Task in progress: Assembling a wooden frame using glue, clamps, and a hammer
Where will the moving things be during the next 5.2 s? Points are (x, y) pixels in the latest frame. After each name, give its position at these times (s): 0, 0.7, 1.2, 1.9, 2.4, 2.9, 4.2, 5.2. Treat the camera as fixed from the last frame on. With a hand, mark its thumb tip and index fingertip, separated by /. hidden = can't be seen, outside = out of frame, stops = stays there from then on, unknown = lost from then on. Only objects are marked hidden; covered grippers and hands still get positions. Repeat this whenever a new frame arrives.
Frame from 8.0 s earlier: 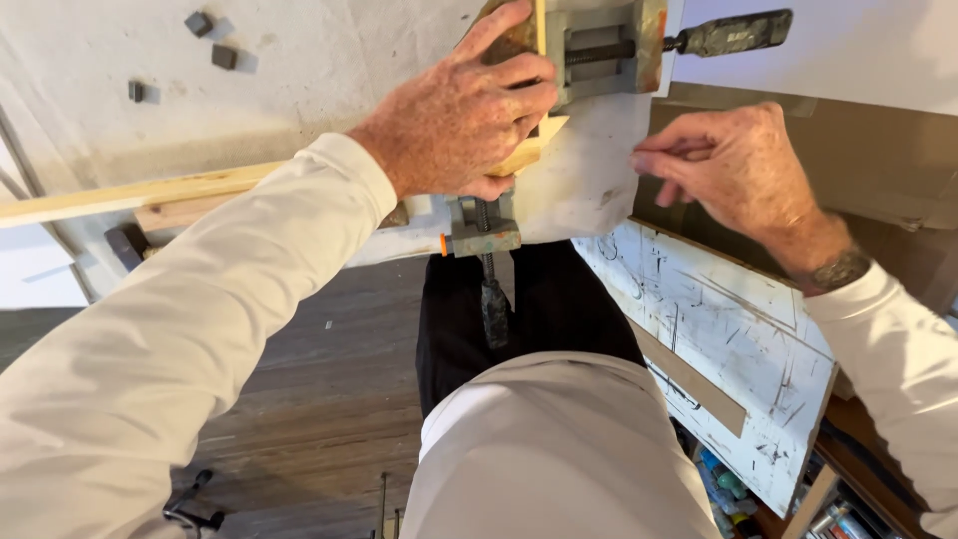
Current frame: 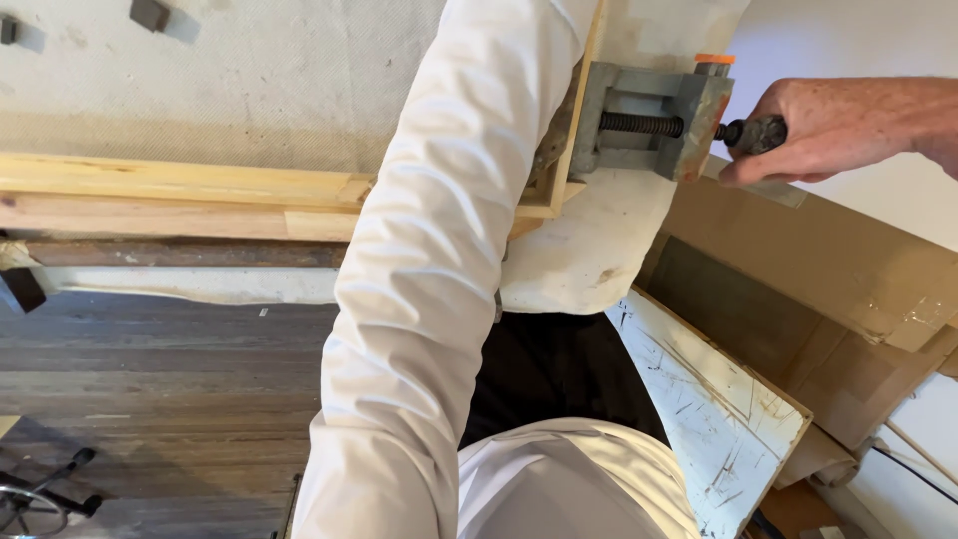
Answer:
black clamp screw handle: (760, 135) (746, 158) (724, 153) (659, 134) (682, 133) (710, 132) (748, 194) (758, 165)
black clamp screw handle: hidden hidden (457, 391) (457, 391) (457, 391) (463, 388) (445, 390) (434, 405)
right hand: (728, 179)/(753, 184) (703, 182)/(737, 182) (709, 173)/(752, 165) (672, 170)/(716, 182) unknown

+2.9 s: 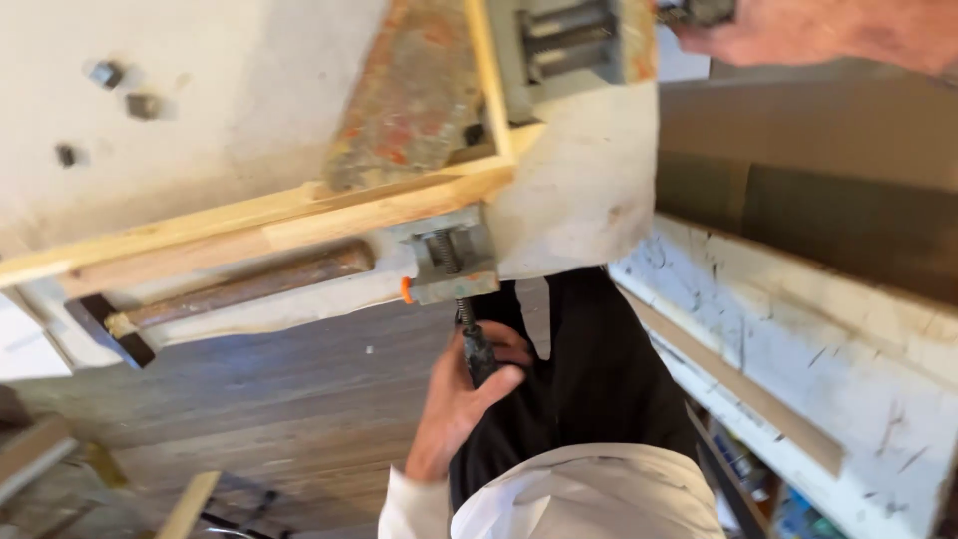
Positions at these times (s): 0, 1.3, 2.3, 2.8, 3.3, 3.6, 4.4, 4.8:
black clamp screw handle: (707, 9) (738, 45) outside stops
black clamp screw handle: (479, 356) (474, 367) (454, 379) stops
small stack of metal V-nails: (66, 154) (66, 154) (66, 154) outside outside (106, 494) (45, 133) (45, 133)
single metal V-nail: hidden hidden hidden hidden hidden (98, 536) (525, 346) (584, 340)
left hand: (517, 369)/(513, 345) (511, 351)/(480, 389) outside/(9, 312) (29, 223)/(22, 182) outside (90, 504)/(133, 453) (339, 227)/(340, 210) (493, 222)/(465, 160)
right hand: (757, 52)/(788, 48) (654, 69)/(641, 103) (575, 415)/(576, 439) (306, 506)/(281, 477) outside outside (529, 350)/(531, 335) (591, 347)/(591, 334)

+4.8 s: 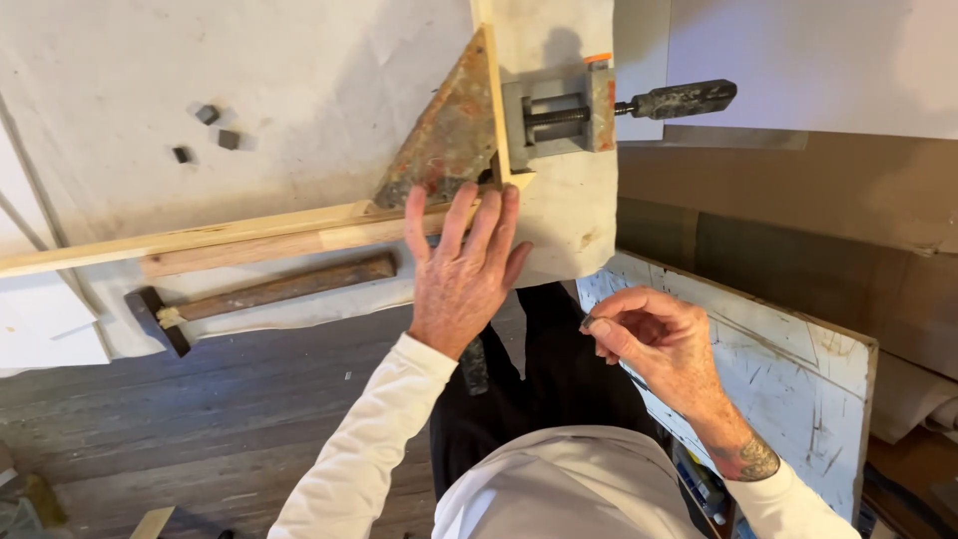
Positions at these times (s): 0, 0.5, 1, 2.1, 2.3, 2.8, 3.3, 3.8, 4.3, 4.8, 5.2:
wooden-handled hammer: (262, 292) (262, 292) (246, 323) (686, 213) (680, 215) (676, 241) (675, 251) (695, 262) (605, 262) (595, 257) (685, 271)
single metal V-nail: (587, 322) (465, 385) (310, 498) (505, 193) (510, 193) (511, 194) (509, 201) stops
left hand: (525, 235)/(512, 191) (466, 388)/(459, 386) (309, 504)/(308, 492) (503, 198)/(508, 203) (504, 197)/(511, 202) (503, 196)/(495, 191) (497, 197)/(489, 190) (496, 199)/(483, 191) (497, 200)/(471, 178) (506, 200)/(454, 177) (493, 217)/(458, 192)
right hand: (592, 327)/(592, 318) (479, 388)/(466, 379) (286, 304)/(271, 307) (716, 266)/(673, 237) (714, 269)/(672, 242) (714, 290)/(669, 264) (712, 306)/(673, 273) (716, 354)/(706, 287) (668, 350)/(656, 289) (657, 338)/(641, 281) (723, 352)/(708, 326)

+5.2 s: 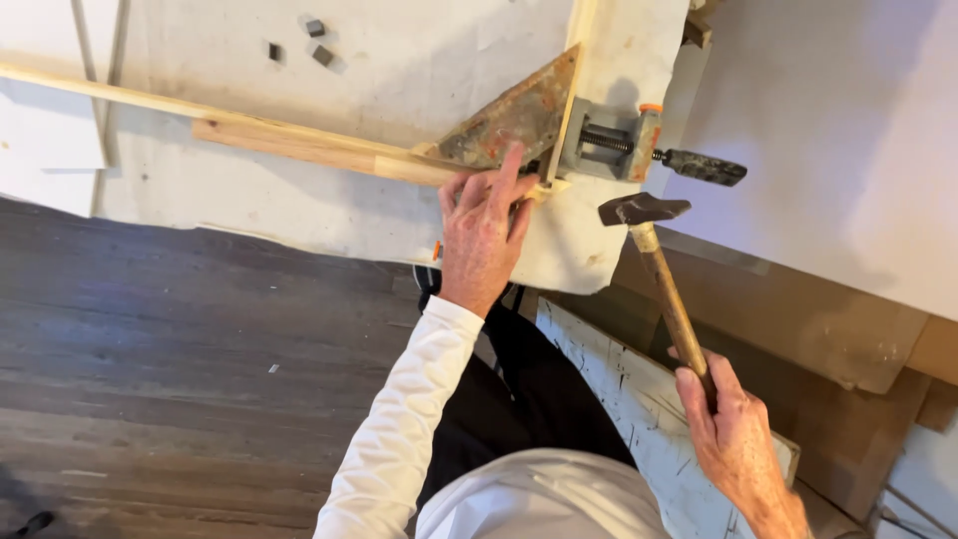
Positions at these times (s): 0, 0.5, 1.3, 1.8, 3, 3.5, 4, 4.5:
wooden-handled hammer: (669, 296) (626, 269) (752, 282) (613, 256) (763, 247) (742, 289) (276, 232) (275, 211)
black clamp screw handle: (704, 168) (704, 168) (704, 168) (704, 168) (704, 168) (704, 168) (704, 168) (682, 155)
left hand: (525, 197)/(517, 148) (540, 214)/(531, 106) (528, 207)/(528, 107) (542, 212)/(532, 107) (539, 201)/(532, 106) (565, 253)/(525, 230) (367, 412)/(369, 407) (427, 351)/(414, 372)
right hand: (685, 375)/(674, 355) (657, 356)/(665, 352) (712, 367)/(711, 341) (639, 337)/(651, 322) (723, 353)/(711, 340) (725, 381)/(714, 375) (326, 269)/(320, 229) (611, 172)/(610, 114)

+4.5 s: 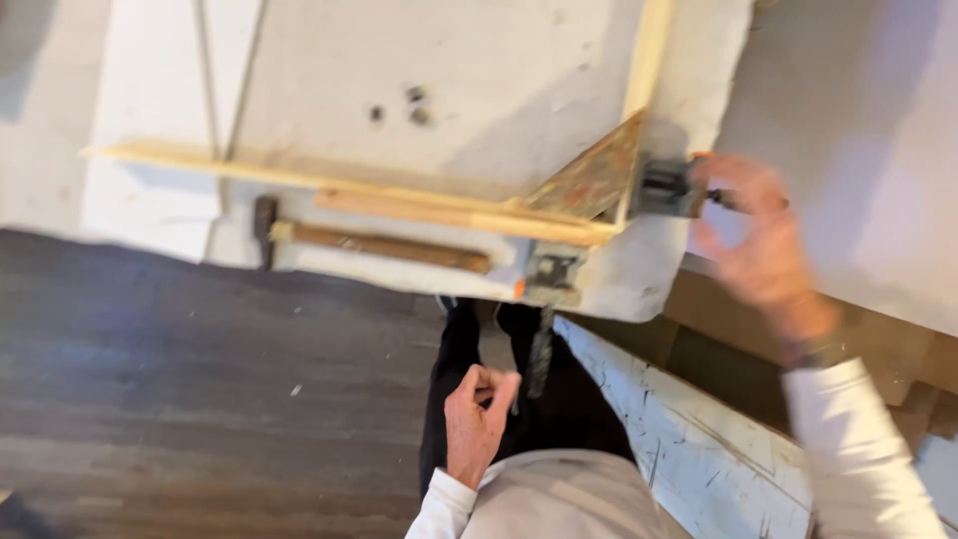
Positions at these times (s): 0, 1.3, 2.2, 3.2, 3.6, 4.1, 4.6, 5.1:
paint-stained triangular plate: (596, 180) (596, 180) (596, 180) (627, 159) (633, 159) (578, 94) (556, 103) (556, 103)
black clamp screw handle: (744, 201) (745, 221) (757, 214) (777, 198) stops
left hand: (513, 376)/(501, 396) (556, 359)/(541, 354) (511, 353)/(536, 361) (630, 220)/(600, 141) (618, 204)/(614, 133) (576, 137)/(560, 62) (565, 239)/(585, 196) (594, 236)/(588, 211)
right hand: (695, 220)/(698, 173) (743, 185)/(718, 215) (731, 254)/(759, 192) (786, 216)/(808, 190) (790, 215)/(803, 196) (800, 199)/(798, 182) (730, 116)/(733, 88) (683, 55)/(689, 54)

